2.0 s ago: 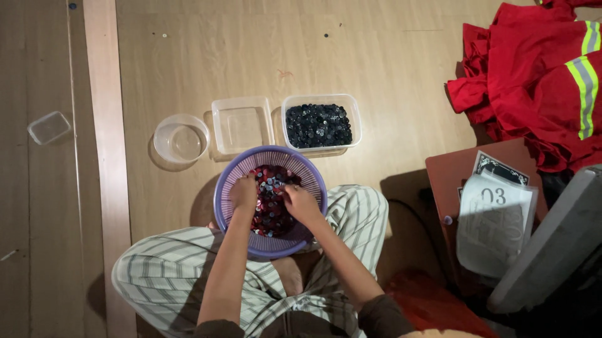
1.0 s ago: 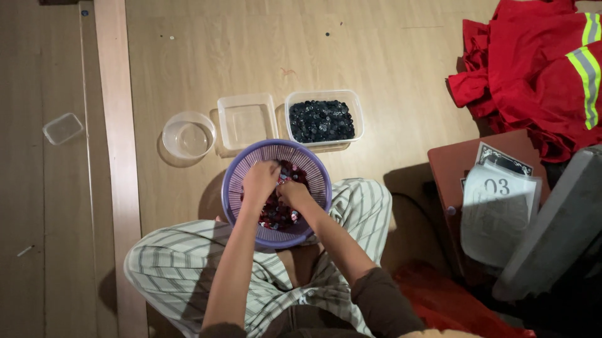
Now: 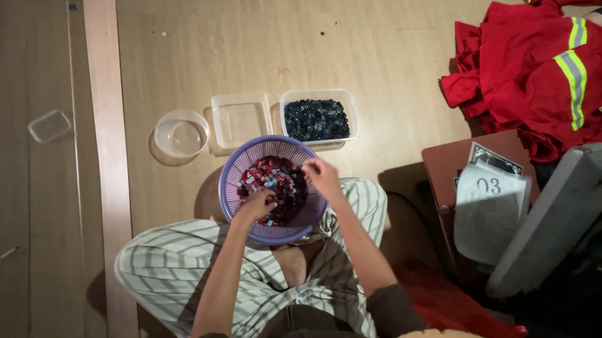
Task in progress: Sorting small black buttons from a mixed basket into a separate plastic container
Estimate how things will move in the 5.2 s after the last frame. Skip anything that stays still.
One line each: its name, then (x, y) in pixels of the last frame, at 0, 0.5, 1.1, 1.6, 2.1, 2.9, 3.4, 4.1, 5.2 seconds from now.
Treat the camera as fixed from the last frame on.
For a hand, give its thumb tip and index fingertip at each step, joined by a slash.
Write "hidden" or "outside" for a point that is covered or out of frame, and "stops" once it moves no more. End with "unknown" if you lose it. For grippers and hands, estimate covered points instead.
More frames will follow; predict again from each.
left hand: (276, 205)/(275, 196) (261, 191)/(261, 186) (269, 219)/(267, 209) (254, 188)/(255, 183) (260, 193)/(263, 193) (271, 183)/(270, 176) (271, 181)/(270, 176) (283, 186)/(280, 180) (273, 172)/(271, 168)
right hand: (303, 167)/(303, 165) (285, 168)/(284, 160) (276, 185)/(274, 186) (264, 171)/(262, 170) (280, 180)/(275, 183) (278, 178)/(276, 173) (293, 173)/(288, 170) (287, 179)/(278, 171) (278, 184)/(275, 178)

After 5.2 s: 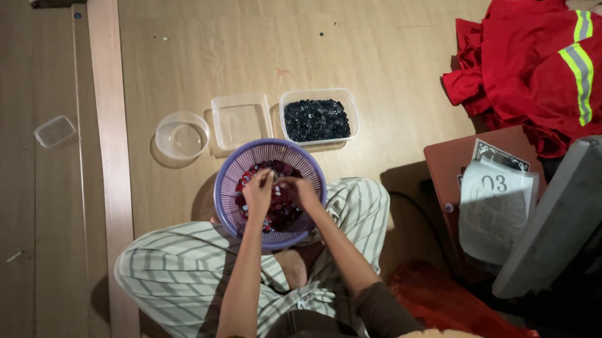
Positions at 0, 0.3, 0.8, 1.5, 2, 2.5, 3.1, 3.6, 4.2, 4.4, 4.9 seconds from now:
small black button: (272, 173) (293, 126) hidden hidden hidden hidden hidden hidden hidden hidden hidden
left hand: (272, 173)/(270, 169) (300, 123)/(301, 121) (270, 173)/(266, 164) (281, 220)/(272, 196) (270, 220)/(269, 207) (277, 204)/(277, 195) (272, 187)/(269, 179) (275, 191)/(275, 182) (280, 190)/(276, 183) (279, 192)/(275, 180) (278, 192)/(277, 178)
right hand: (278, 185)/(275, 179) (278, 208)/(278, 207) (280, 194)/(271, 188) (302, 145)/(292, 142) (268, 198)/(278, 200) (288, 199)/(288, 199) (284, 183)/(283, 175) (284, 182)/(283, 174) (284, 184)/(281, 176) (286, 182)/(282, 173) (289, 179)/(285, 167)

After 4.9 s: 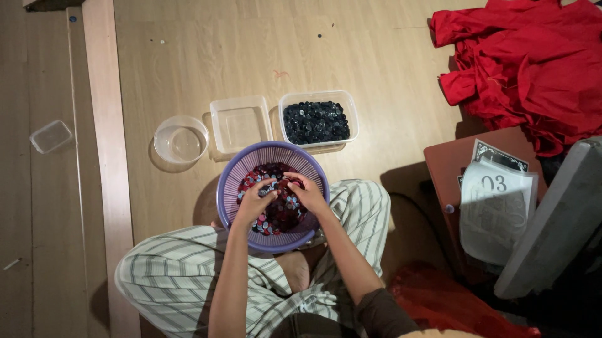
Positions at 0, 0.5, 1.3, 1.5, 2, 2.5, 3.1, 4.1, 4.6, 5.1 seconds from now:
left hand: (278, 196)/(276, 182) (277, 191)/(277, 178) (265, 188)/(271, 177) (274, 191)/(276, 180) (255, 192)/(259, 187) (262, 205)/(262, 202) (266, 201)/(264, 197) (273, 195)/(269, 195) (274, 194)/(272, 194) (269, 184)/(271, 182)
right hand: (288, 183)/(284, 171) (287, 187)/(284, 173) (290, 183)/(284, 171) (286, 187)/(284, 171) (292, 187)/(286, 175) (281, 193)/(275, 179) (282, 190)/(278, 183) (288, 164)/(287, 157) (294, 155)/(293, 149) (273, 180)/(272, 175)

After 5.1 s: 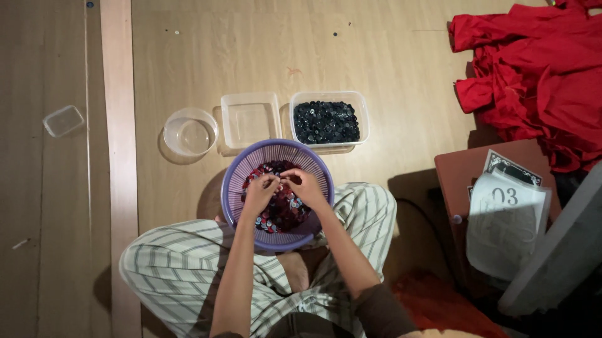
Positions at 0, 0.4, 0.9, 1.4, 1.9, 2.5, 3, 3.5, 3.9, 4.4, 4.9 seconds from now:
left hand: (277, 182)/(279, 180) (280, 181)/(279, 178) (289, 187)/(288, 184) (265, 186)/(266, 185) (272, 196)/(271, 195) (307, 143)/(308, 128) (261, 204)/(263, 199) (267, 209)/(266, 204) (274, 204)/(268, 198) (280, 186)/(277, 179) (280, 185)/(275, 181)
right hand: (282, 178)/(281, 173) (286, 178)/(282, 173) (292, 172)/(286, 174) (297, 179)/(291, 170) (290, 178)/(288, 170) (320, 156)/(320, 149) (270, 205)/(271, 201) (281, 200)/(284, 202) (280, 188)/(278, 184) (288, 183)/(285, 177) (286, 187)/(283, 180)

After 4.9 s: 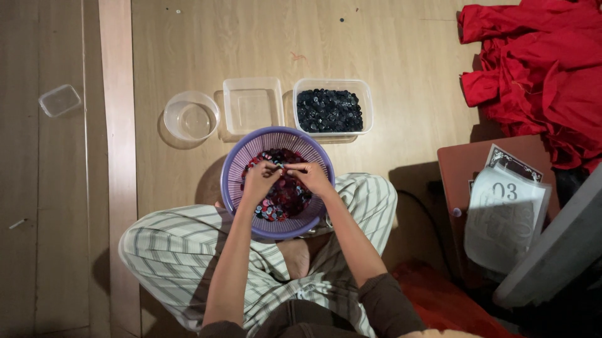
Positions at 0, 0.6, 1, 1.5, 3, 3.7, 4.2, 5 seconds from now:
left hand: (282, 172)/(277, 167) (276, 168)/(272, 163) (279, 171)/(276, 166) (315, 130)/(307, 115) (266, 174)/(261, 162) (269, 175)/(273, 172) (271, 179)/(270, 182) (294, 145)/(289, 141)
right hand: (289, 173)/(286, 167) (291, 160)/(291, 150) (308, 133)/(312, 119) (289, 189)/(288, 186) (288, 172)/(290, 160) (289, 170)/(286, 162) (274, 172)/(275, 164) (290, 171)/(288, 167)

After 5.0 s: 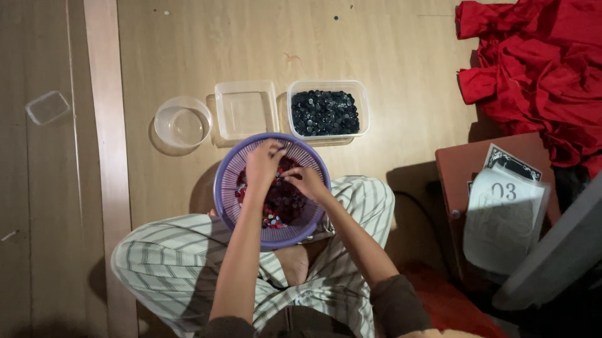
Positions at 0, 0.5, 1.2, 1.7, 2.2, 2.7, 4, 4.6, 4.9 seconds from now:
left hand: (287, 152)/(282, 147) (288, 138)/(284, 117) (251, 173)/(255, 168) (249, 183)/(257, 169) (255, 183)/(257, 174) (262, 170)/(259, 165) (270, 180)/(264, 173) (310, 125)/(291, 107) (270, 142)/(262, 133)
right hand: (284, 178)/(281, 174) (287, 175)/(284, 169) (289, 156)/(284, 152) (273, 169)/(270, 171) (273, 168)/(268, 170) (277, 167)/(274, 163) (282, 170)/(281, 161) (286, 167)/(284, 159) (291, 163)/(290, 153)

